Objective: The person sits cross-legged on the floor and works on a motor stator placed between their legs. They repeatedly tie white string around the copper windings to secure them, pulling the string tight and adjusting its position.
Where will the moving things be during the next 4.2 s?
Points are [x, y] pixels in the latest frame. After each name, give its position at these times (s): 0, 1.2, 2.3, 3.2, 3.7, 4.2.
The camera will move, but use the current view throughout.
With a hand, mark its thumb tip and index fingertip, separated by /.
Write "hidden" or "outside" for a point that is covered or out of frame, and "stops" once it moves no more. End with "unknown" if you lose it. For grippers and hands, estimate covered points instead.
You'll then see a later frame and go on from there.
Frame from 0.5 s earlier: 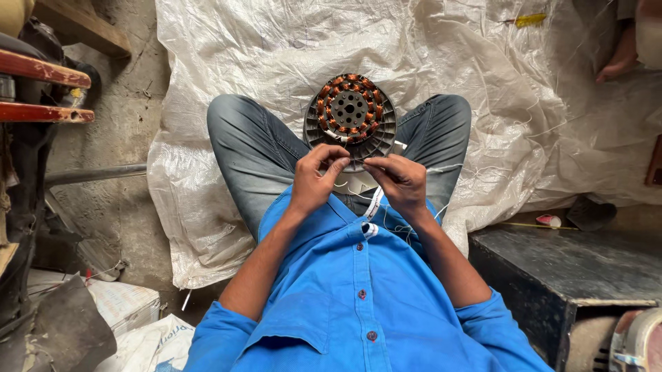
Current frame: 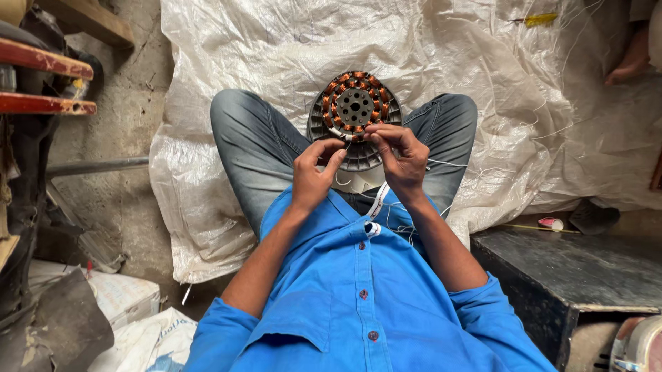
white string: [357, 145] [354, 139] [359, 193] [350, 185] [336, 182] [344, 203]
left hand: [344, 153]/[341, 146] [351, 150]/[351, 142] [365, 202]/[364, 198] [342, 206]/[339, 201] [365, 209]/[365, 203] [351, 165]/[352, 157]
right hand: [372, 139]/[373, 136] [358, 126]/[362, 121] [368, 192]/[361, 185] [353, 196]/[350, 182] [361, 184]/[359, 177] [359, 159]/[360, 153]

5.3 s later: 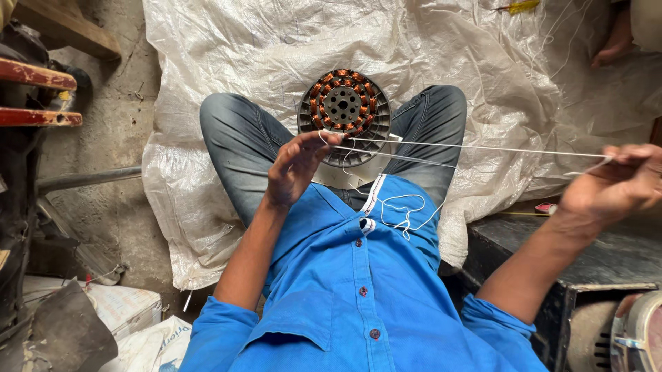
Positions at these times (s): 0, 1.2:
white string: [414, 150] [353, 226]
left hand: [295, 146]/[323, 131] [244, 159]/[221, 141]
right hand: [651, 160]/[633, 165] [384, 142]/[400, 117]

